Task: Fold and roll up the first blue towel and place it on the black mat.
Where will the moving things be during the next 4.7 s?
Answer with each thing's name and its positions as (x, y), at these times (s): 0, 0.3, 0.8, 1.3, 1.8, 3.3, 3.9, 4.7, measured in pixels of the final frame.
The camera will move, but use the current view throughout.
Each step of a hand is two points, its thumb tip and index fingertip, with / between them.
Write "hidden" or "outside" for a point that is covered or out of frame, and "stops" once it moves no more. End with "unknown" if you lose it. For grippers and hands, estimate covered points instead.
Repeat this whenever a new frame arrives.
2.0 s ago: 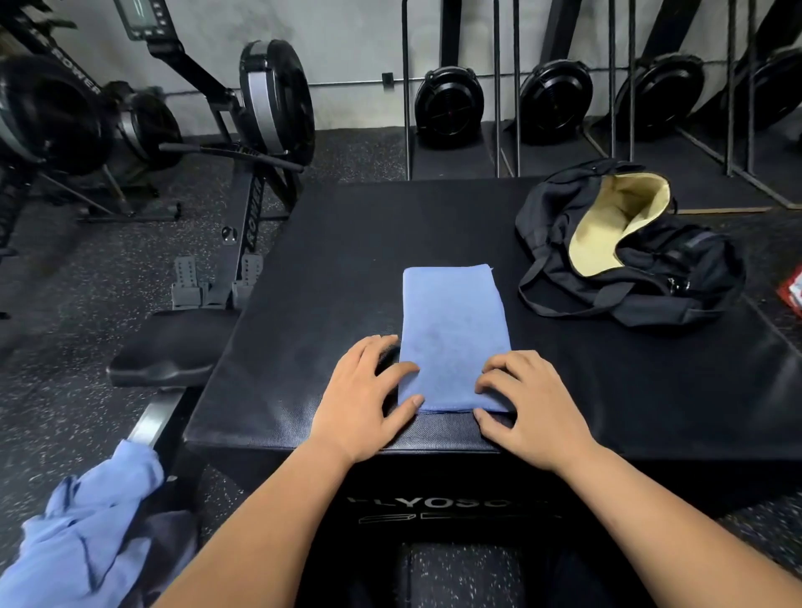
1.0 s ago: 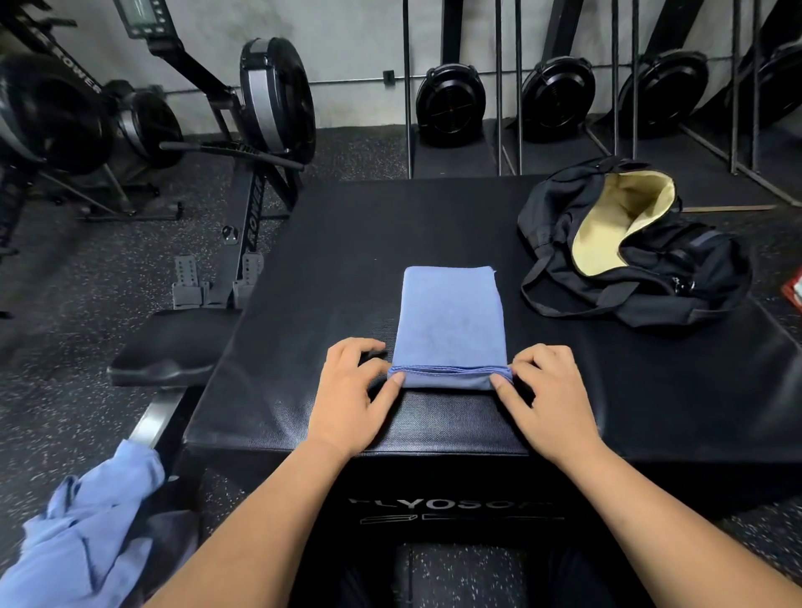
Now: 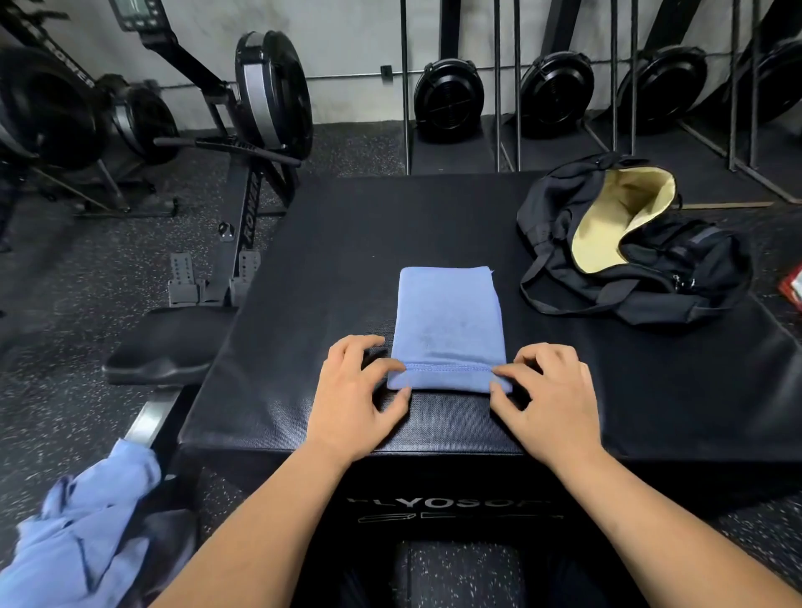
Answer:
blue towel: (449, 331) (449, 328) (449, 338) (449, 336) (448, 329) (448, 355) (448, 362) (451, 365)
left hand: (404, 387)/(401, 370) (398, 379)/(398, 363) (396, 370)/(392, 381) (393, 370)/(396, 364) (396, 368)/(395, 359) (394, 370)/(388, 381) (389, 366)/(393, 358) (395, 357)/(387, 355)
right hand: (500, 384)/(500, 375) (499, 390)/(501, 370) (498, 375)/(510, 382) (510, 373)/(506, 364) (502, 378)/(502, 358) (501, 370)/(507, 368) (504, 366)/(501, 354) (494, 365)/(495, 339)

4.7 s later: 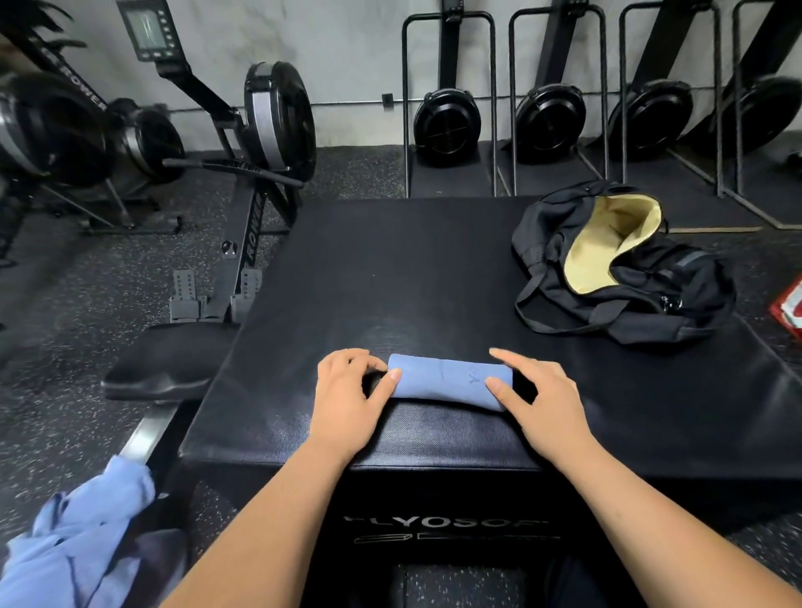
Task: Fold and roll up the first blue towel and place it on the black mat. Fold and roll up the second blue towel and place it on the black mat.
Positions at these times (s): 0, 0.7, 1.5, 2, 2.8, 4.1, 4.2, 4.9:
blue towel: (449, 381) (388, 360) (348, 300) (334, 262) (330, 246) (334, 241) stops
left hand: (394, 373)/(387, 371) (361, 371)/(368, 353) (299, 326)/(295, 304) (300, 326)/(289, 308) (298, 327)/(287, 306) (105, 484)/(72, 453) (75, 526)/(42, 495) outside
right hand: (491, 382)/(491, 356) (382, 392)/(394, 350) (322, 325)/(336, 293) (321, 285)/(328, 249) (319, 266)/(319, 234) (126, 450)/(119, 401) (94, 484)/(86, 433) outside/(39, 584)

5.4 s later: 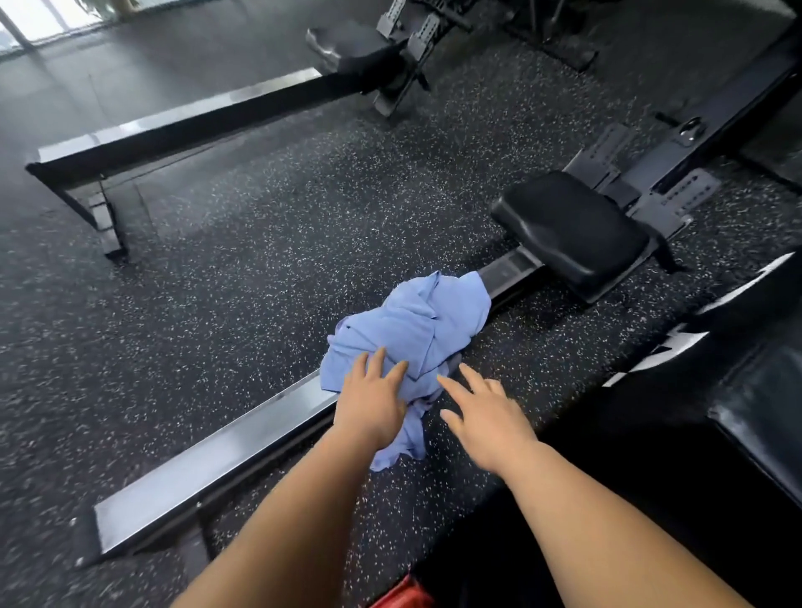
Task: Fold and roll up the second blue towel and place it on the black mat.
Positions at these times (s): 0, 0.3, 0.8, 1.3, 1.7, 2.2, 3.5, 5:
blue towel: (395, 341) (391, 342) (392, 353) (398, 370) (471, 367) (729, 356) outside outside
left hand: (404, 397)/(402, 360) (388, 379)/(394, 341) (367, 339)/(376, 330) (406, 340)/(402, 321) (504, 363)/(517, 335) outside outside outside
right hand: (445, 408)/(442, 371) (436, 398)/(433, 365) (417, 386)/(418, 344) (412, 351)/(414, 334) (598, 327)/(575, 307) unknown

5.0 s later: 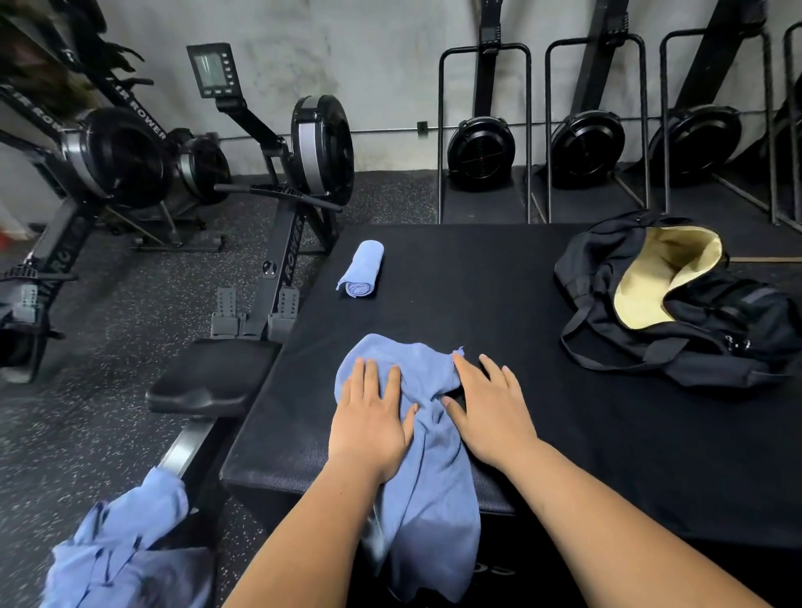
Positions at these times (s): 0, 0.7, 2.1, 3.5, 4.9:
blue towel: (424, 458) (437, 440) (469, 420) (468, 438) (469, 376)
left hand: (415, 404)/(390, 365) (401, 406)/(390, 397) (447, 374)/(430, 375) (428, 523)/(432, 478) (397, 396)/(391, 398)
right hand: (448, 394)/(461, 351) (488, 389)/(498, 363) (517, 371)/(508, 369) (529, 508)/(522, 474) (564, 403)/(559, 381)

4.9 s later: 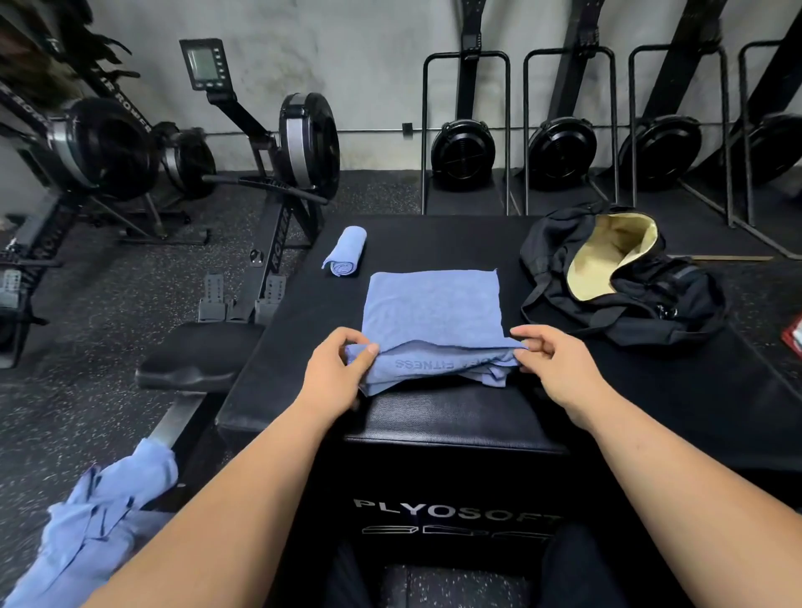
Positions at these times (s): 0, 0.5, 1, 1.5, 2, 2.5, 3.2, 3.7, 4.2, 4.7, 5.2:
blue towel: (436, 332) (434, 328) (434, 341) (444, 402) (447, 393) (443, 393) (445, 392) (446, 373) (417, 292) (416, 288) (448, 242)
left hand: (374, 349)/(369, 350) (363, 317)/(358, 337) (378, 367)/(374, 360) (341, 377)/(345, 393) (364, 314)/(366, 325) (371, 317)/(374, 312) (376, 318)/(378, 309) (364, 291)/(362, 290) (314, 186)/(321, 192) (282, 167)/(277, 169) (304, 163)/(298, 166)
right hand: (517, 355)/(512, 336) (514, 308)/(514, 314) (499, 354)/(498, 355) (538, 395)/(543, 403) (535, 322)/(533, 324) (514, 316)/(515, 311) (517, 312)/(516, 303) (530, 288)/(536, 283) (549, 196)/(542, 195) (586, 143)/(576, 142) (601, 161)/(595, 163)

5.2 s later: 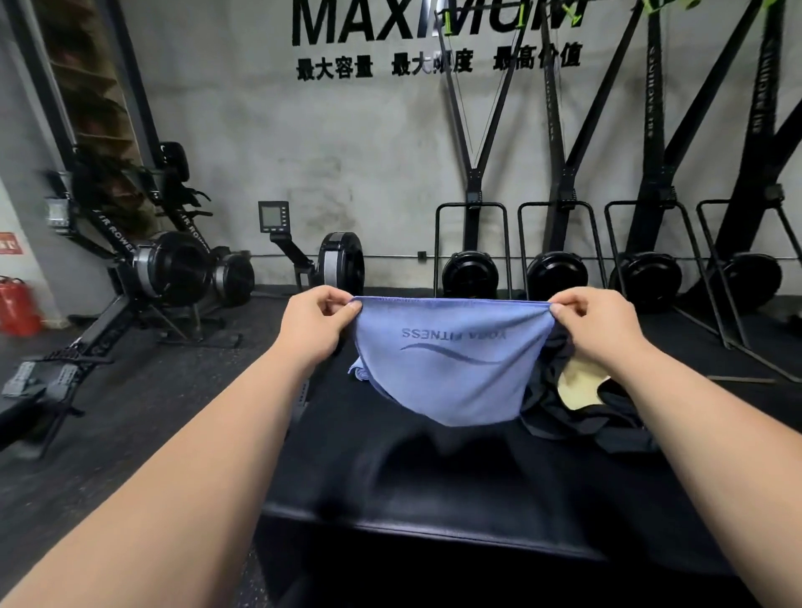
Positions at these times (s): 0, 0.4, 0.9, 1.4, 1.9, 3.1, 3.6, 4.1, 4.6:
blue towel: (451, 357) (455, 387) (454, 491) (455, 470) (450, 469) (452, 456) (451, 452) (451, 461) (453, 474)
left hand: (357, 303)/(353, 305) (355, 300)/(350, 307) (370, 407)/(368, 411) (422, 438)/(401, 412) (419, 472)/(405, 441) (385, 496)/(387, 492) (375, 476)/(377, 471) (374, 468)/(375, 477) (372, 450)/(373, 463)
right hand: (554, 307)/(549, 309) (572, 300)/(564, 301) (542, 408)/(536, 410) (492, 434)/(502, 409) (487, 465)/(494, 444) (516, 504)/(523, 504) (534, 486)/(533, 487) (531, 479)/(534, 479) (531, 460)/(533, 466)

